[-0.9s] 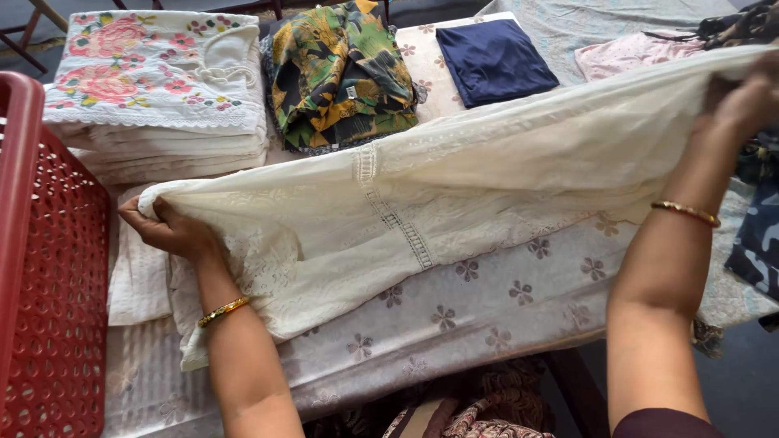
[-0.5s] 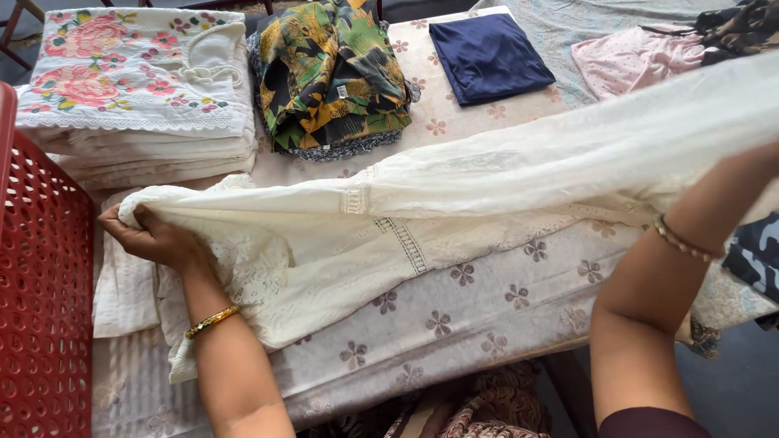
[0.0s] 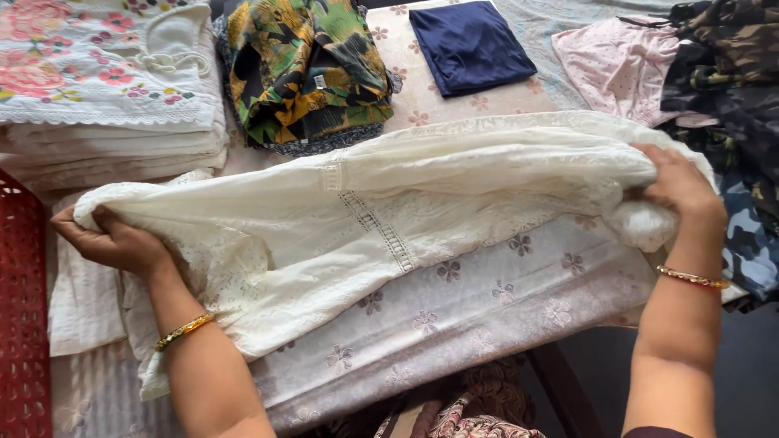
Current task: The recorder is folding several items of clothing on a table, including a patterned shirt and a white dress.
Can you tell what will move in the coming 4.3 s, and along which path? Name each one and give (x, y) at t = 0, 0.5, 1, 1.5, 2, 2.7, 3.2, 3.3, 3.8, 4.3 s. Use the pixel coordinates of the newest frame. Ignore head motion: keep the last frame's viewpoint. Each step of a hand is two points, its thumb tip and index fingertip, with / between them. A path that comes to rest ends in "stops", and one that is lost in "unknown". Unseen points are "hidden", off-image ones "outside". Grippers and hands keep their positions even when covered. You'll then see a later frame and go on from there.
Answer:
white lace dress: (432, 195) (440, 190) (432, 176) (425, 187) (425, 193) (407, 189) (410, 196) (410, 193) (429, 224) (406, 226)
left hand: (92, 202)/(86, 206) (120, 193)/(108, 201) (132, 203)/(121, 211) (125, 206)/(111, 210) (139, 207)/(117, 202) (118, 197)/(94, 186) (230, 392)/(255, 332) (209, 374)/(240, 331) (177, 425)/(222, 371) (225, 334)/(210, 299)
right hand: (642, 193)/(632, 145) (737, 75)/(730, 78) (620, 115)/(630, 101) (614, 144)/(641, 124) (590, 138)/(598, 121) (436, 253)/(403, 240) (522, 213)/(503, 205) (529, 208)/(512, 202) (568, 273)/(544, 247) (422, 297)/(407, 269)

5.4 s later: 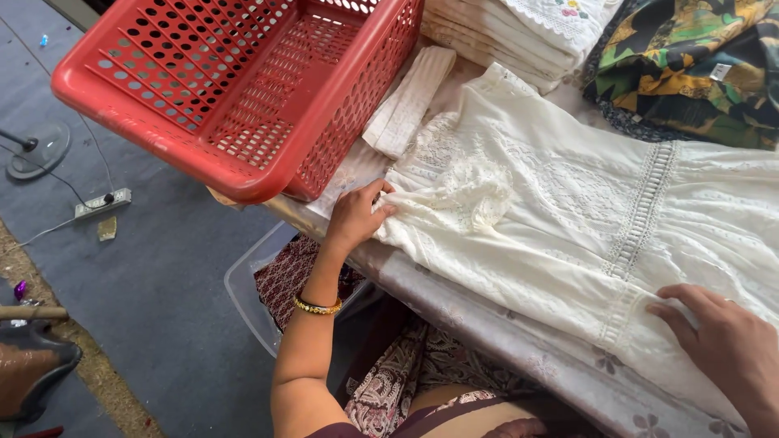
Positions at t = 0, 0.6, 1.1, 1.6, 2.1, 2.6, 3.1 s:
white lace dress: (676, 249) (683, 265) (676, 277) (683, 293) (675, 293) (681, 297) (663, 290)
left hand: (397, 210)/(388, 193) (492, 87)/(478, 64) (489, 95)/(490, 90) (497, 124)/(490, 115) (469, 133)/(477, 135) (473, 140)/(488, 127) (463, 125)/(470, 96)
right hand: (650, 313)/(663, 299) (693, 171)/(709, 142) (711, 183)/(706, 175) (693, 206)/(675, 188) (655, 233)/(636, 220) (733, 233)/(725, 221) (675, 254)/(672, 241)

